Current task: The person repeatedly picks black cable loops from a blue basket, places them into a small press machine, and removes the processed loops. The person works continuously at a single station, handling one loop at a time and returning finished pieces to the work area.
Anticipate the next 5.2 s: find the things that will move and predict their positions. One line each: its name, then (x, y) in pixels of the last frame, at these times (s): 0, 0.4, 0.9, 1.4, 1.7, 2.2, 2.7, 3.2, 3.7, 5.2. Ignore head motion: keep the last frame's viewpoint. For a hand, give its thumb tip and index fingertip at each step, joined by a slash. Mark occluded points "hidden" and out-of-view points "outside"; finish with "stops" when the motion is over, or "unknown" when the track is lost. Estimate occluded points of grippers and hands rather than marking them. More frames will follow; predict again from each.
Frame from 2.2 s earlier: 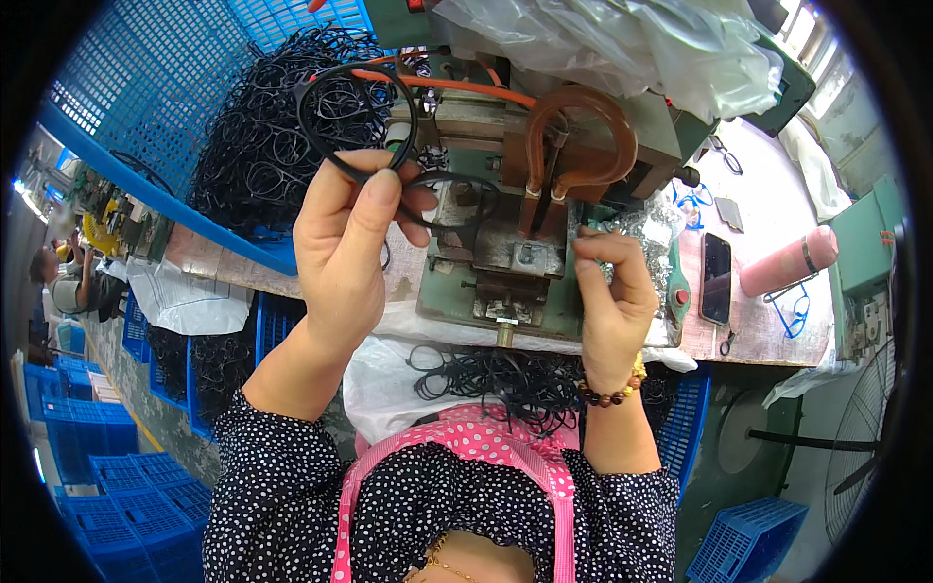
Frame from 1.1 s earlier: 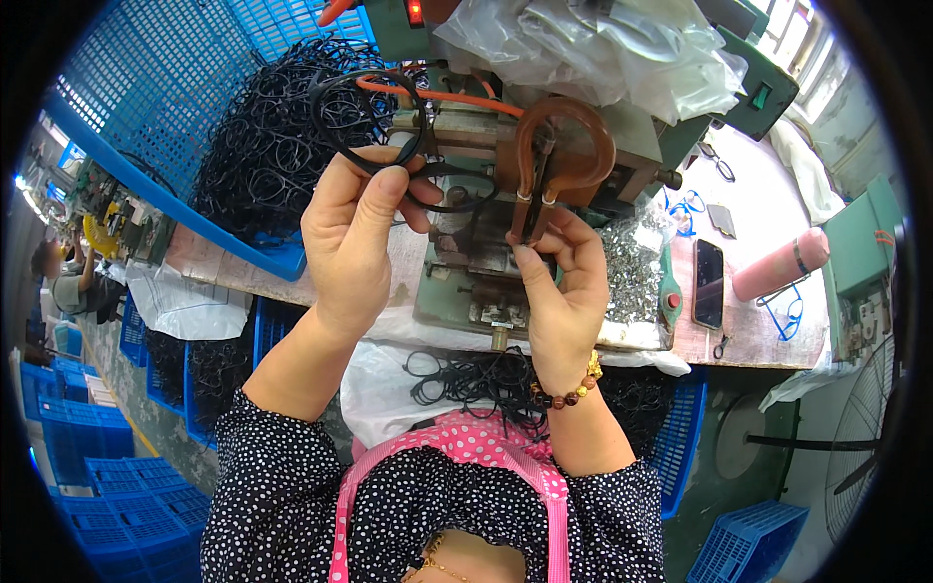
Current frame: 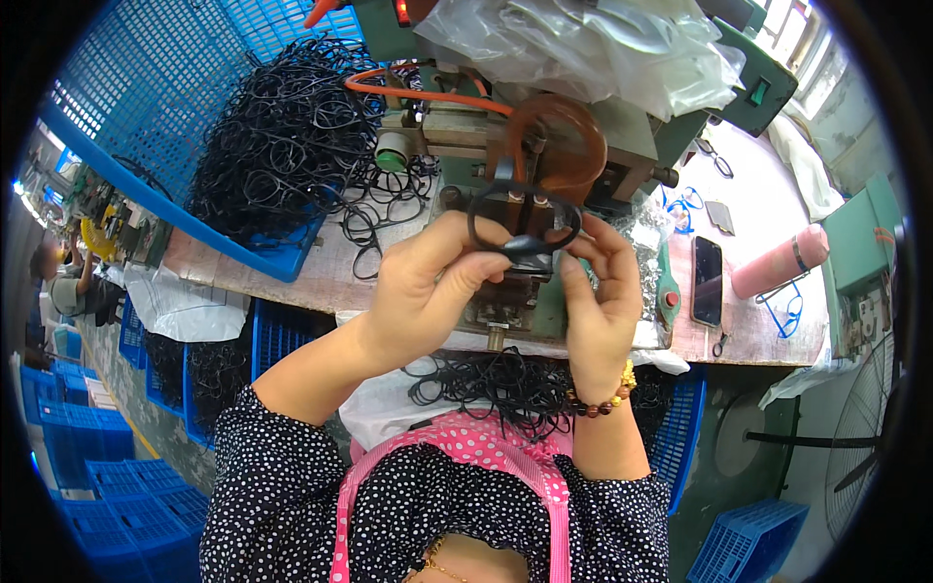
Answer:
black eyeglass frame: (525, 233) (540, 247) (585, 242) (587, 245) (587, 245) (587, 245) hidden hidden hidden hidden
black eyeglass frame: hidden hidden hidden (369, 218) (311, 183) (312, 174) (347, 201) (303, 175) (340, 222) (531, 231)
left hand: (491, 257)/(498, 242) (513, 272)/(512, 251) (502, 269)/(504, 243) (349, 222)/(360, 208) (302, 189)/(298, 183) (296, 173)/(300, 166) (329, 195)/(333, 186) (285, 181)/(280, 162) (349, 237)/(356, 207) (495, 258)/(504, 239)
right hand: (568, 262)/(584, 222) (664, 292)/(672, 275) (607, 290)/(613, 285) (618, 285)/(625, 282) (627, 284)/(630, 279) (624, 294)/(624, 286) (623, 299)/(624, 292) (612, 302)/(613, 297) (565, 266)/(576, 244) (571, 257)/(594, 216)

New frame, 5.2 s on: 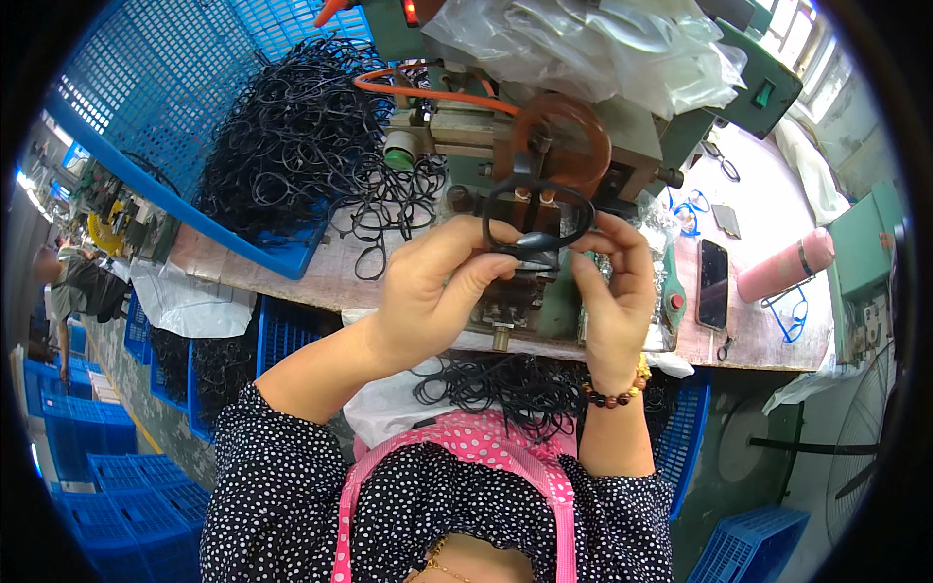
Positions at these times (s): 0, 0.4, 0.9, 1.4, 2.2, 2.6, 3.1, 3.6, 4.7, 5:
black eyeglass frame: (536, 230) (547, 239) (572, 235) (573, 237) (573, 237) (573, 237) hidden hidden hidden hidden
black eyeglass frame: (370, 245) (370, 245) (383, 238) (390, 234) (361, 262) (345, 210) (398, 175) (550, 232) (549, 237) (555, 240)
left hand: (499, 257)/(509, 238) (512, 265)/(519, 247) (537, 272)/(539, 244) (417, 264)/(409, 246) (369, 266)/(369, 271) (340, 226)/(355, 210) (400, 199)/(417, 184) (516, 259)/(515, 243) stops
right hand: (576, 258)/(599, 217) (676, 291)/(688, 278) (630, 292)/(633, 288) (639, 279)/(647, 271) (640, 295)/(637, 288) (604, 281)/(614, 265) (525, 253)/(564, 205) (650, 280)/(666, 252) outside unknown

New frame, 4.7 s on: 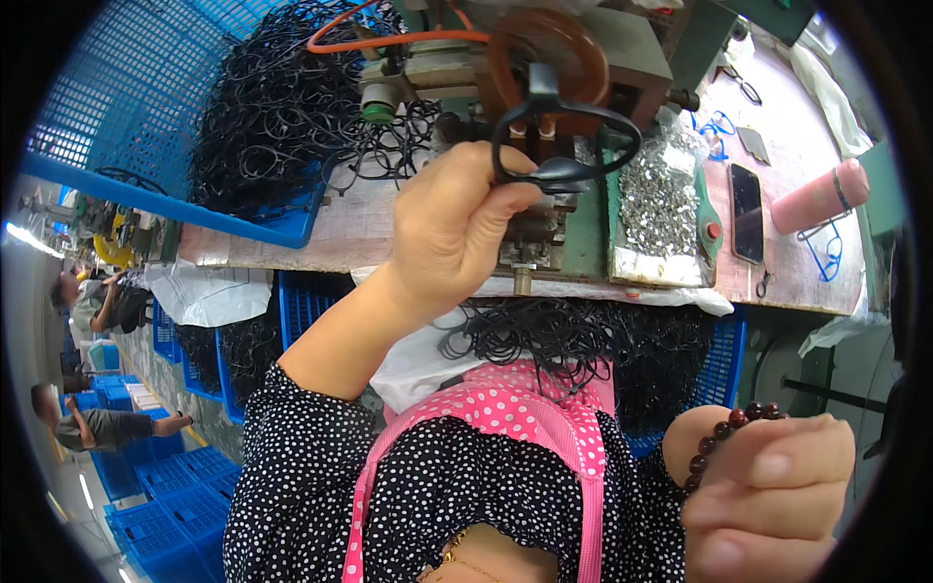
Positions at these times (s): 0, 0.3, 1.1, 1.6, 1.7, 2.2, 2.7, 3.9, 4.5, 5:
black eyeglass frame: (563, 157) (571, 163) (568, 165) (540, 219) (538, 237) (526, 335) (543, 353) hidden hidden hidden
black eyeglass frame: hidden hidden hidden hidden hidden hidden hidden (316, 148) (530, 182) (570, 184)
left hand: (526, 187)/(521, 170) (530, 192)/(524, 178) (508, 194)/(500, 159) (479, 247)/(472, 212) (473, 260)/(470, 225) (483, 352)/(478, 320) (470, 295)/(470, 268) (301, 152)/(301, 139) (477, 190)/(478, 174) (524, 201)/(523, 179)

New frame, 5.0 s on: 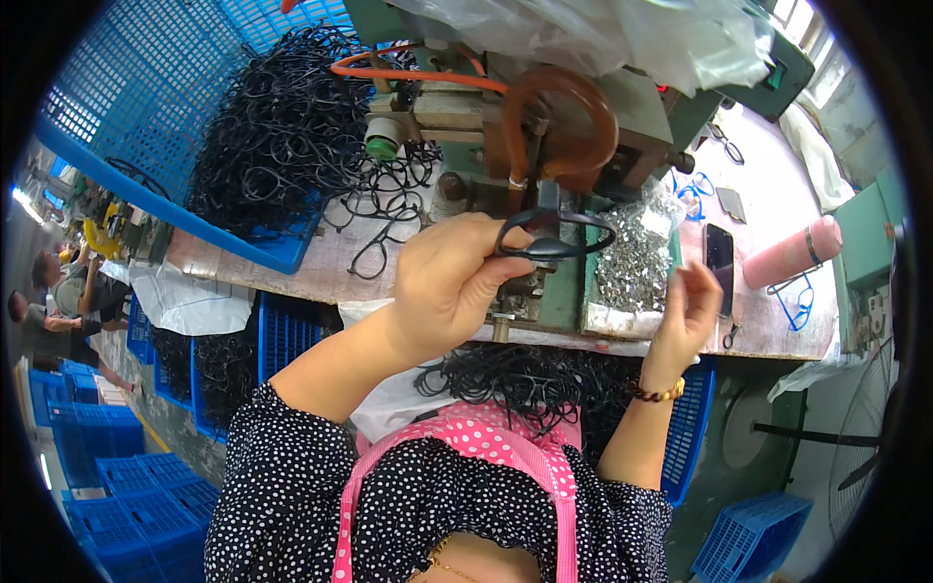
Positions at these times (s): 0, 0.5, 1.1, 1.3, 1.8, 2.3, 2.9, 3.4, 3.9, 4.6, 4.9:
black eyeglass frame: (553, 240) (419, 216) (589, 221) (589, 221) (589, 221) (589, 221) hidden hidden hidden hidden hidden
black eyeglass frame: (383, 243) (382, 243) (382, 242) (391, 250) (385, 258) (316, 184) (374, 140) (549, 230) (546, 237) (540, 256) (540, 256)
left hand: (511, 261)/(512, 241) (429, 228)/(442, 205) (378, 241)/(379, 230) (381, 254)/(374, 250) (366, 261)/(379, 251) (321, 208)/(336, 205) (373, 169)/(382, 153) (517, 260)/(506, 247) (521, 264)/(507, 243) (402, 196)/(400, 179) (372, 179)/(377, 176)
right hand: (674, 279)/(687, 261) (603, 269)/(611, 267) (645, 280)/(647, 270) (644, 280)/(643, 270) (636, 283)/(635, 269) (603, 263)/(613, 243) (520, 243)/(556, 194) (589, 247)/(614, 208) (651, 283)/(657, 267) (619, 279)/(627, 274) (613, 282)/(619, 276)

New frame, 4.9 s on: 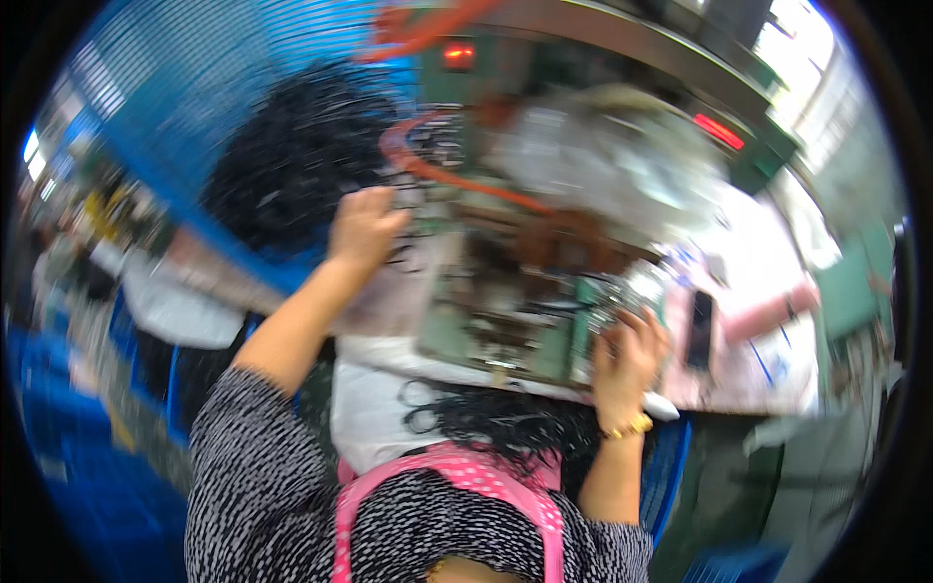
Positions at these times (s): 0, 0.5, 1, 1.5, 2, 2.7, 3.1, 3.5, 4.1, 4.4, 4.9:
black eyeglass frame: hidden hidden (367, 157) (374, 207) (368, 197) (374, 212) (367, 168) (371, 233) (388, 300) (386, 308) (429, 200)
left hand: (388, 220)/(392, 216) (313, 179)/(317, 168) (354, 156)/(353, 163) (356, 192)/(363, 201) (351, 184)/(354, 197) (361, 217)/(369, 200) (386, 195)/(375, 190) (375, 242)/(377, 245) (393, 313)/(398, 316) (384, 317)/(390, 307) (388, 211)/(410, 206)
right hand: (602, 339)/(608, 334) (593, 325)/(607, 329) (621, 337)/(619, 332) (621, 342)/(622, 339) (617, 347)/(618, 345) (610, 356)/(614, 348) (618, 325)/(623, 311) (612, 321)/(614, 309) (609, 322)/(607, 309) (601, 348)/(608, 345) (537, 311)/(559, 287)

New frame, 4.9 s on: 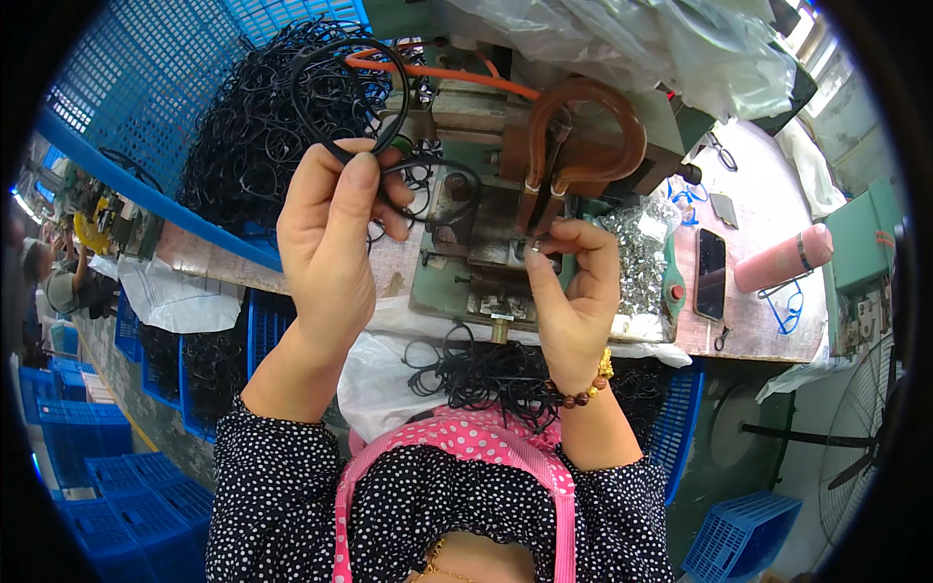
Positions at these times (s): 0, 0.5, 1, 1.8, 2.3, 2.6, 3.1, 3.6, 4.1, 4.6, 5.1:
black eyeglass frame: (388, 143) (381, 143) (400, 158) (557, 245) (582, 235) (579, 239) (579, 239) (579, 239) hidden hidden hidden
black eyeglass frame: hidden hidden hidden hidden hidden hidden (382, 240) (350, 209) (402, 147) (543, 230) (558, 238)
left hand: (347, 164)/(373, 155) (356, 151)/(382, 154) (382, 177)/(401, 163) (522, 268)/(515, 242) (509, 269)/(508, 237) (369, 275)/(364, 262) (371, 253)/(370, 250) (331, 202)/(346, 192) (372, 160)/(392, 150) (510, 250)/(514, 236) (530, 265)/(523, 244)
right hand: (533, 259)/(556, 231) (518, 251)/(558, 207) (540, 251)/(564, 194) (648, 294)/(655, 278) (643, 274)/(644, 274) (642, 278)/(644, 272) (647, 274)/(647, 265) (634, 282)/(635, 273) (530, 250)/(562, 202) (575, 252)/(600, 207) (643, 289)/(652, 273)

